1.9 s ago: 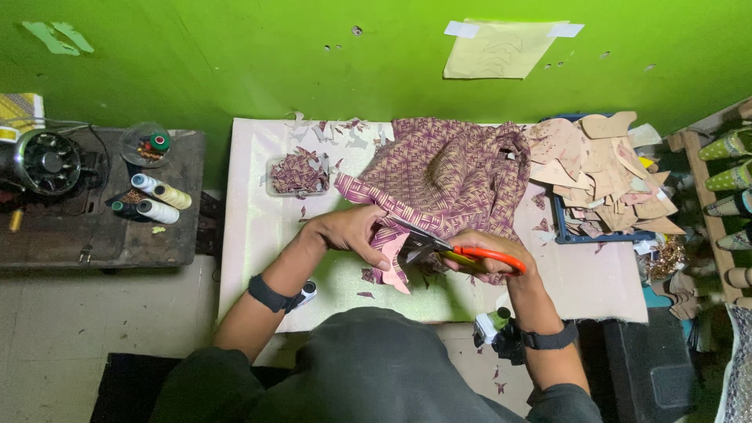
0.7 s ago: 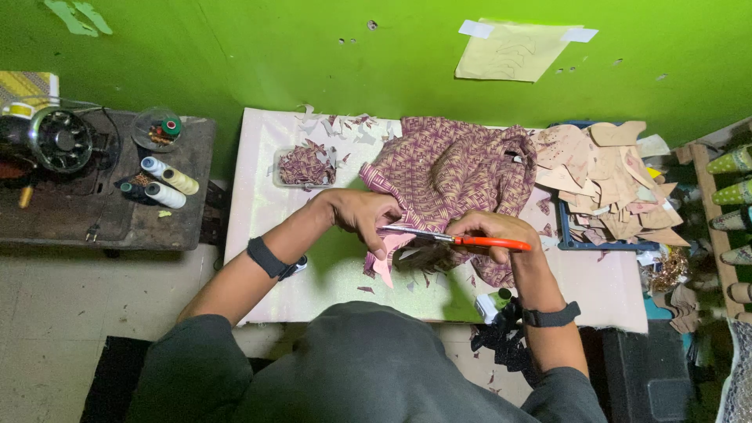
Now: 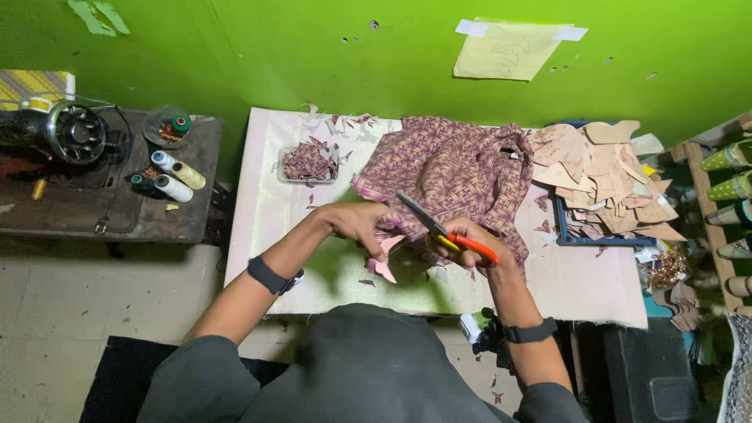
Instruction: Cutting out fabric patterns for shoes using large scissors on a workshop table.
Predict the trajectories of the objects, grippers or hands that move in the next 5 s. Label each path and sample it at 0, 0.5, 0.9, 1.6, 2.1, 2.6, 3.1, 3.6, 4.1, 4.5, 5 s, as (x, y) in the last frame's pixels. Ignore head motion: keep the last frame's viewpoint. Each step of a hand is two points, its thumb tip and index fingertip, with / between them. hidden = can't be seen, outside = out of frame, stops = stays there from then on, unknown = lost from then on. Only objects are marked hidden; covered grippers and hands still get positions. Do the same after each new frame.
large scissors with orange and yellow handles: (444, 236) (451, 227) (542, 233) (655, 237) (674, 239) (690, 244) (705, 234) (721, 253) (704, 259) (630, 251) (630, 260)
pink pattern template with fabric piece: (384, 253) (355, 233) (466, 247) (561, 249) (570, 251) (578, 252) (587, 259) (591, 250) (575, 249) (555, 253) (559, 256)
left hand: (379, 263)/(387, 240) (354, 245)/(343, 188) (475, 257)/(432, 200) (545, 248)/(538, 238) (554, 248)/(548, 234) (558, 244)/(552, 230) (572, 254)/(570, 238) (579, 252)/(566, 226) (581, 255)/(570, 241) (552, 255)/(543, 236) (564, 266)/(558, 246)
right hand: (476, 267)/(451, 258) (433, 257)/(440, 251) (486, 256)/(504, 247) (579, 254)/(602, 244) (592, 249)/(619, 237) (598, 252)/(636, 237) (613, 248)/(639, 235) (616, 246)/(652, 238) (609, 253)/(644, 247) (604, 283)/(604, 273) (582, 283)/(599, 273)

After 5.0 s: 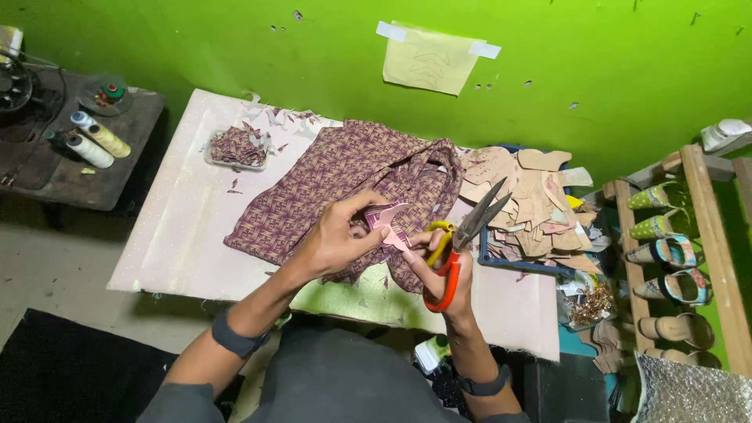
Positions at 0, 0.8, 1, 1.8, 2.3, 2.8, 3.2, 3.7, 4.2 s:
large scissors with orange and yellow handles: (457, 240) (451, 230) (452, 230) (411, 281) stops
pink pattern template with fabric piece: (389, 226) (387, 228) (385, 221) (375, 213) (375, 216) (375, 215) (375, 214) (380, 225) (384, 231)
left hand: (385, 232)/(385, 213) (386, 233)/(398, 212) (386, 234)/(397, 205) (381, 223)/(391, 196) (380, 228)/(392, 200) (382, 228)/(393, 199) (382, 230)/(391, 197) (385, 239)/(393, 208) (387, 246)/(399, 214)
right hand: (411, 258)/(429, 250) (404, 248)/(421, 242) (402, 246)/(421, 242) (407, 300)/(405, 291) (401, 304)/(415, 296) (405, 305)/(427, 295) (407, 310)/(424, 302) (408, 317)/(425, 298) (411, 321)/(421, 301)

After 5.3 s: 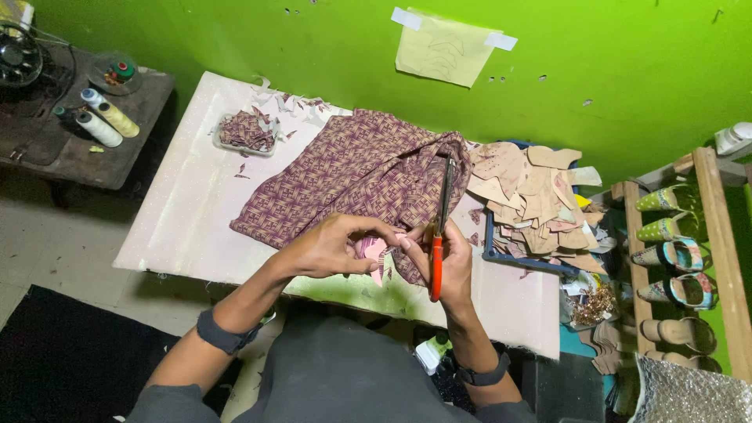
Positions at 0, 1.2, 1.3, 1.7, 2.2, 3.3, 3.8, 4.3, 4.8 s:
large scissors with orange and yellow handles: (439, 229) (380, 155) (377, 160) (359, 202) (325, 203) (324, 208) (328, 212) (324, 211) (319, 208)
pink pattern template with fabric piece: (375, 250) (312, 172) (308, 172) (292, 142) (262, 120) (256, 144) (253, 145) (248, 144) (254, 146)
left hand: (378, 266)/(397, 240) (319, 166)/(328, 165) (315, 160)/(321, 161) (298, 136)/(302, 139) (271, 120)/(275, 124) (263, 140)/(271, 143) (263, 141)/(273, 140) (259, 143)/(269, 143) (265, 143)/(278, 142)
right hand: (403, 241)/(416, 234) (342, 164)/(353, 159) (342, 167)/(353, 162) (343, 206)/(356, 217) (312, 219)/(332, 225) (313, 222)/(333, 222) (319, 228)/(340, 228) (308, 225)/(350, 233) (301, 221)/(345, 232)

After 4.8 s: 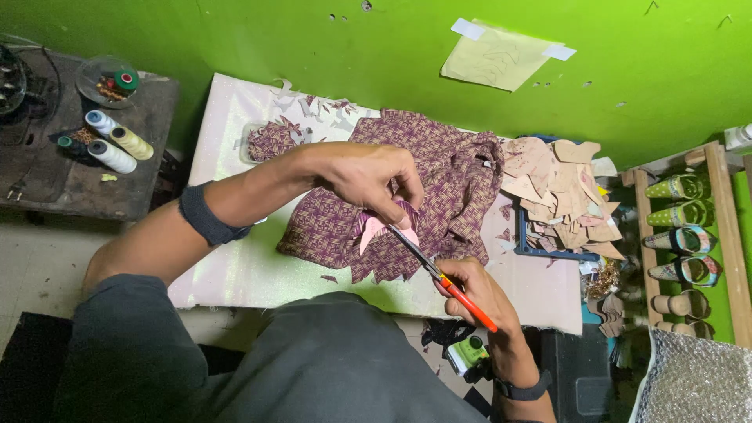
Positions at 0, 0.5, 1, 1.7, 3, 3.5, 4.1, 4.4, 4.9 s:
large scissors with orange and yellow handles: (437, 275) (436, 272) (434, 272) (432, 272) (475, 242) (446, 206) (441, 251) (432, 252) (425, 247)
pink pattern template with fabric piece: (384, 227) (385, 227) (385, 228) (384, 232) (379, 173) (404, 208) (377, 194) (377, 196) (380, 203)
left hand: (402, 228)/(405, 218) (404, 232)/(405, 223) (401, 233)/(406, 222) (403, 237)/(405, 234) (378, 160)/(381, 152) (402, 201)/(406, 190) (371, 194)/(371, 175) (370, 196)/(370, 176) (375, 205)/(375, 185)
right hand: (440, 304)/(455, 290) (447, 312)/(455, 288) (445, 313)/(454, 288) (449, 319)/(453, 284) (440, 265)/(453, 256) (408, 212)/(433, 214) (429, 275)/(451, 259) (420, 281)/(443, 258) (412, 278)/(435, 255)

